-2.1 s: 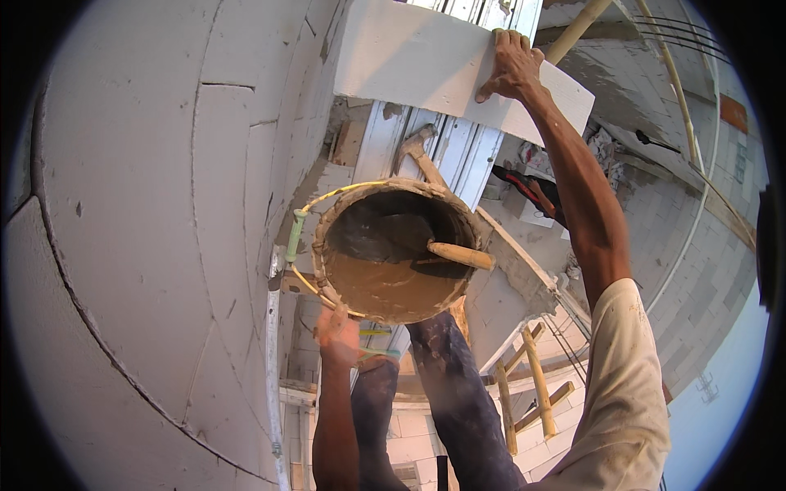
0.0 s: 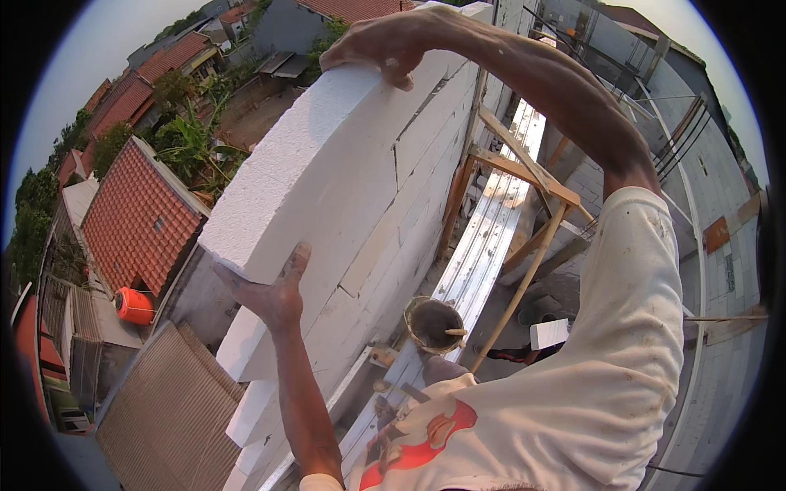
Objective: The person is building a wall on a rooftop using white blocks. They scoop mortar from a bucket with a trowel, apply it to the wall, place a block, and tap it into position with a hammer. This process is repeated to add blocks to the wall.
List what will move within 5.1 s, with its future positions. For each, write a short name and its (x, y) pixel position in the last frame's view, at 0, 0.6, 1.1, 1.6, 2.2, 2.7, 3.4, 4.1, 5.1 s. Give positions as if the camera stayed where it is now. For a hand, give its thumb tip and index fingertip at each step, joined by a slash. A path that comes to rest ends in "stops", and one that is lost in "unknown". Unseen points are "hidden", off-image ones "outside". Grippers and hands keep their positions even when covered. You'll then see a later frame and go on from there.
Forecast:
white concrete block: (313, 166) (335, 133) (321, 138) (324, 143) (345, 123) stops
left hand: (304, 247)/(228, 235) (325, 191)/(274, 184) (333, 184)/(283, 175) (325, 187)/(275, 176) (360, 266)/(305, 245) (396, 438)/(378, 423) (389, 388)/(376, 385) (397, 395)/(389, 385) (419, 348)/(424, 356)
right hand: (417, 86)/(349, 76) (416, 77)/(356, 73) (412, 72)/(368, 57) (415, 86)/(367, 67) (459, 352)/(462, 346) (418, 389)/(421, 382) (421, 385)/(421, 384) (465, 337)/(468, 326) (486, 378)/(493, 381)

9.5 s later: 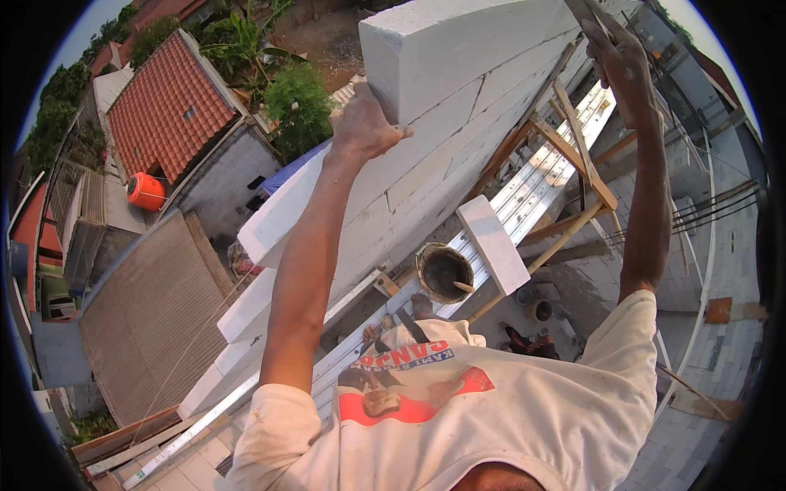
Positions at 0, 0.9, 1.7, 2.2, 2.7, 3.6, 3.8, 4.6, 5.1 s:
claw hammer with wooden handle: (587, 22) outside outside hidden hidden hidden hidden hidden hidden
mortar bucket with yellow handle: (445, 273) (445, 273) (445, 273) (445, 273) (445, 273) (369, 304) (340, 335) (260, 444) (245, 448)
trowel with wooden handle: (459, 286) (459, 286) (459, 286) (459, 286) (455, 287) (411, 306) (381, 322) (264, 405) (290, 431)
left hand: (411, 129)/(365, 86) (396, 130)/(362, 97) (383, 315)/(376, 301) (371, 359)/(365, 360) (411, 286)/(405, 290) (354, 321)/(356, 334) (325, 361)/(335, 374) (256, 458)/(271, 467) (243, 463)/(257, 471)
right hand: (583, 22)/(583, 2) (538, 14)/outside (529, 3)/outside (524, 77)/(539, 56) (453, 287)/(455, 280) (425, 317)/(428, 306) (399, 326)/(402, 313) (282, 401)/(277, 399) (298, 427)/(294, 416)

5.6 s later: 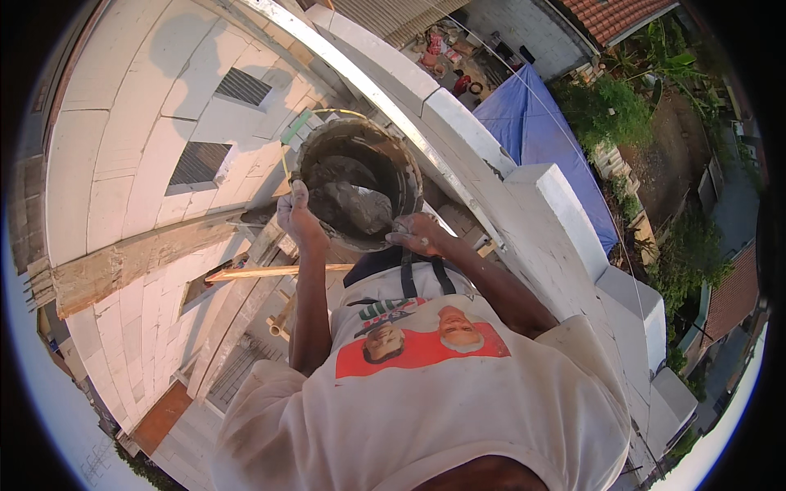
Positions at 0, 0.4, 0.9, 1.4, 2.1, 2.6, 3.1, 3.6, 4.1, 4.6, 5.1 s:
mortar bucket with yellow handle: (356, 183) (326, 180) (285, 158) (292, 128) (314, 154) (324, 149) (309, 170) (302, 162) (316, 151) (309, 136) (300, 154)
trowel with wooden handle: (373, 215) (422, 169) (437, 98) (504, 168) (343, 169) (344, 197) (480, 176) (440, 139) (366, 167) (325, 181) (404, 122)
left hand: (297, 181)/(296, 206) (266, 186)/(276, 187) (239, 161)/(249, 171) (243, 128)/(254, 140) (265, 149)/(256, 173) (272, 150)/(267, 168) (255, 166)/(265, 165) (245, 160)/(254, 162) (266, 151)/(257, 170) (274, 136)/(262, 155) (256, 158)/(249, 173)
right hand: (388, 239)/(401, 232) (434, 205)/(436, 215) (428, 136)/(443, 125) (479, 192)/(492, 188) (368, 199)/(368, 192) (364, 220)/(374, 218) (457, 202)/(461, 200) (441, 173)/(449, 161) (392, 201)/(393, 185) (345, 197)/(353, 194) (413, 159)/(413, 165)

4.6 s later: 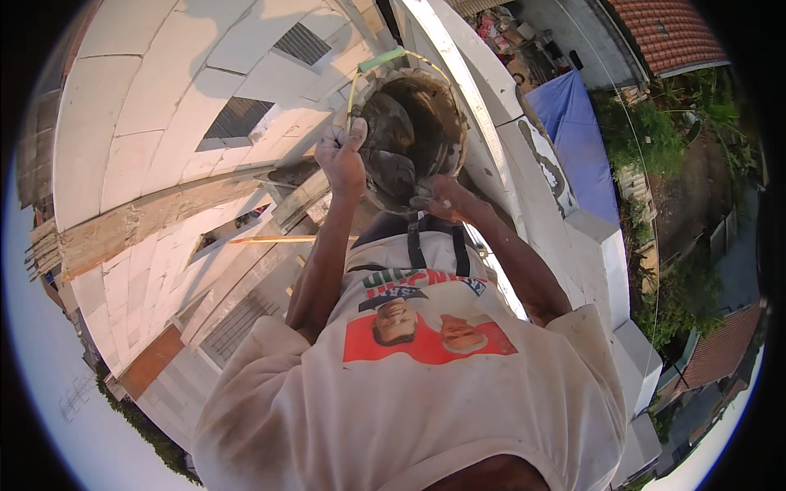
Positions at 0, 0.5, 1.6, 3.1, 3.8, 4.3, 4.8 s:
mortar bucket with yellow handle: (403, 137) (380, 148) (388, 139) (370, 147) (379, 130) (383, 127) (393, 127)
trowel with wooden handle: (397, 178) (496, 141) (439, 150) (494, 79) (501, 75) (535, 137) (415, 142)
left hand: (358, 126)/(343, 146) (326, 141)/(318, 158) (338, 130)/(324, 151) (320, 151)/(317, 156) (329, 124)/(321, 136) (331, 121)/(327, 127) (351, 114)/(335, 127)
right hand: (419, 203)/(426, 200) (501, 187)/(497, 190) (465, 196)/(470, 179) (502, 107)/(507, 99) (502, 95)/(510, 104) (530, 157)/(532, 171) (436, 183)/(439, 168)

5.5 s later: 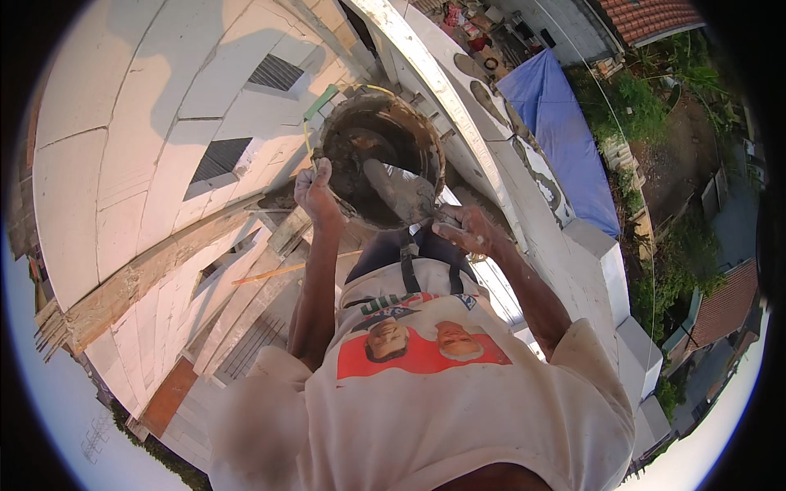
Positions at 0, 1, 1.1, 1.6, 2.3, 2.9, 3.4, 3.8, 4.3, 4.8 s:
mortar bucket with yellow handle: (378, 157) (373, 174) (376, 176) (414, 214) (450, 222) (395, 179) (397, 168) (412, 185) (441, 209) (433, 205)
trowel with wooden handle: (408, 196) (493, 104) (500, 108) (433, 195) (455, 249) (558, 234) (565, 242) (497, 242) (421, 224) (451, 236)
left hand: (321, 165)/(318, 163) (325, 178)/(317, 199) (328, 177)/(318, 199) (366, 203)/(351, 228) (396, 213)/(391, 215) (352, 169)/(353, 167) (356, 159)/(356, 158) (374, 175)/(364, 171) (400, 193)/(381, 215) (382, 194)/(373, 205)
right hand: (436, 229)/(448, 231) (501, 138)/(507, 129) (513, 151)/(519, 140) (453, 229)/(453, 219) (467, 279)/(469, 265) (547, 240)/(537, 242) (552, 263)/(540, 263) (495, 278)/(492, 277) (440, 254)/(437, 245) (461, 269)/(464, 256)

